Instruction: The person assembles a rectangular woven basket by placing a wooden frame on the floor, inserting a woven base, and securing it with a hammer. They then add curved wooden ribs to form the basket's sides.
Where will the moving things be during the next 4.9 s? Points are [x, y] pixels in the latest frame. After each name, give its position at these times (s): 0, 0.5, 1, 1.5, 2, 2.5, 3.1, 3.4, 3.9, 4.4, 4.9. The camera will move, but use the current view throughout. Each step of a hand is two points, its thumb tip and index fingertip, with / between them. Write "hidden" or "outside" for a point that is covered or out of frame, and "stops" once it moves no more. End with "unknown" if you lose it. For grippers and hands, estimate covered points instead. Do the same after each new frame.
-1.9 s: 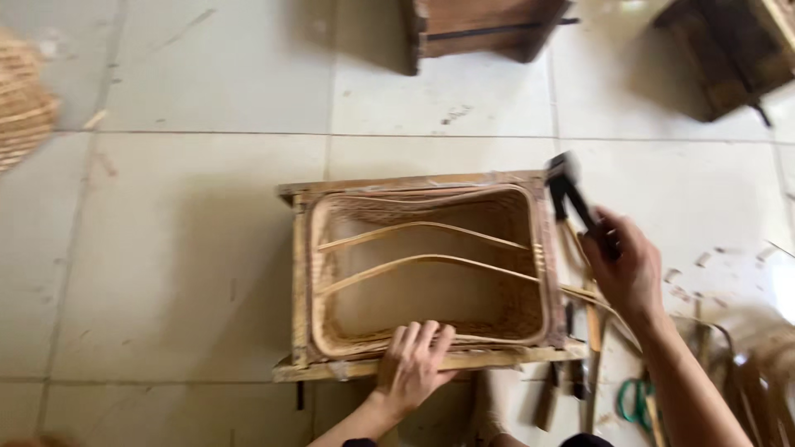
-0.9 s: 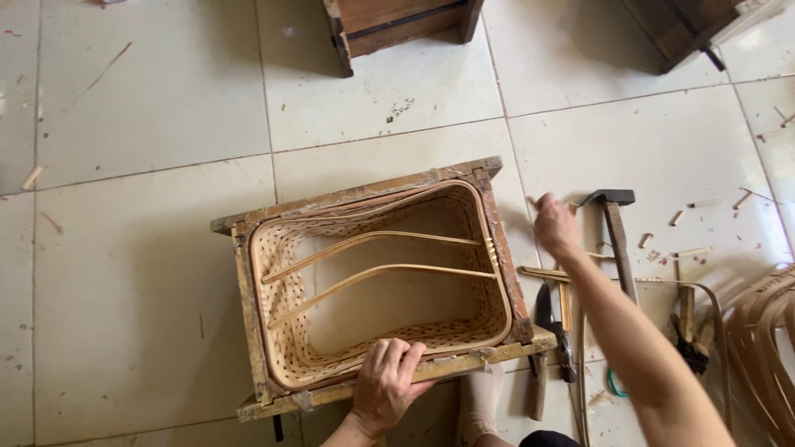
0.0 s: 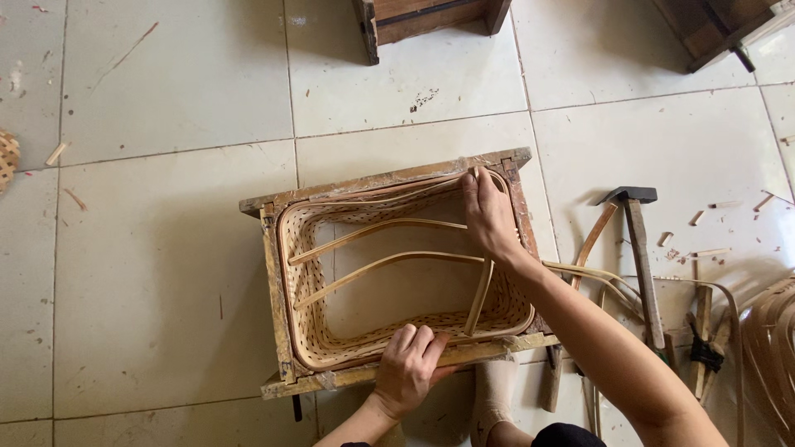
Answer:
pale bamboo rib: [594, 273] [594, 273] [594, 273] [594, 273] [588, 278] [624, 217] [451, 273] [453, 273] [459, 273] [453, 271] [444, 259]
left hand: [454, 371]/[441, 336] [421, 212]/[414, 181] [412, 191]/[411, 187] [415, 205]/[418, 191] [430, 380]/[414, 336] [433, 377]/[416, 336] [437, 379]/[417, 344] [430, 341]/[407, 312] [391, 191]/[390, 185] [393, 190]/[391, 185] [388, 379]/[379, 341]
right hand: [469, 174]/[466, 184] [449, 187]/[455, 198] [452, 194]/[458, 205] [457, 208]/[461, 194] [557, 270]/[560, 266] [602, 179]/[597, 190] [438, 187]/[431, 197] [428, 202]/[433, 205] [434, 211]/[439, 212] [427, 212]/[424, 202] [417, 370]/[396, 339]

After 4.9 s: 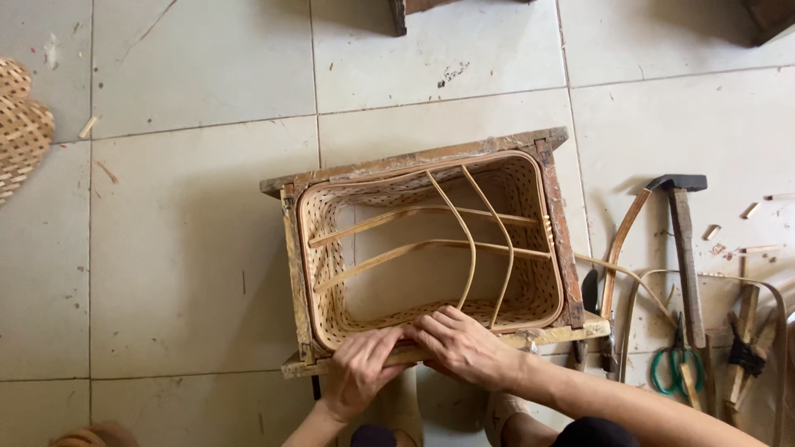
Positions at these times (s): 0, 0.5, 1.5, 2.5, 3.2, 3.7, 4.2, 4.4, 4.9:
pale bamboo rib: [631, 274] [631, 274] [405, 273] [422, 265] [410, 271] stops
orange-brown bamboo rib: [615, 248] [615, 248] [615, 248] [615, 248] [634, 247] [395, 269] [399, 271] [403, 264] [402, 265]
left hand: [402, 366]/[395, 327] [395, 308]/[387, 278] [395, 180]/[389, 178] [389, 183]/[387, 181] [355, 190]/[355, 186] [360, 186]/[355, 185] [353, 184]/[352, 183] stops
right hand: [432, 359]/[411, 326] [544, 233]/[513, 220] [404, 189]/[404, 191] [406, 208]/[414, 206] [634, 194]/[643, 188] [385, 183]/[378, 184] [375, 204]/[382, 207] [380, 207]/[384, 205] [381, 210]/[385, 210]

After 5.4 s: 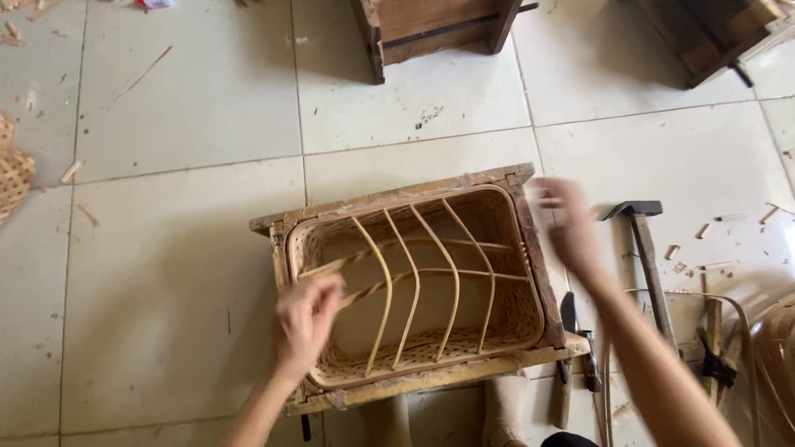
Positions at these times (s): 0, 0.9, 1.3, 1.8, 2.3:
hammer with wooden handle: [647, 258] [456, 368] [433, 379] [367, 400] [315, 313]
left hand: [343, 291]/[342, 284] [354, 367]/[353, 341] [354, 366]/[355, 347] [297, 361]/[271, 336] [311, 350]/[303, 325]
right hand: [547, 213]/[539, 191] [503, 385]/[482, 350] [493, 396]/[453, 355] [442, 391]/[398, 364] [380, 313]/[338, 296]

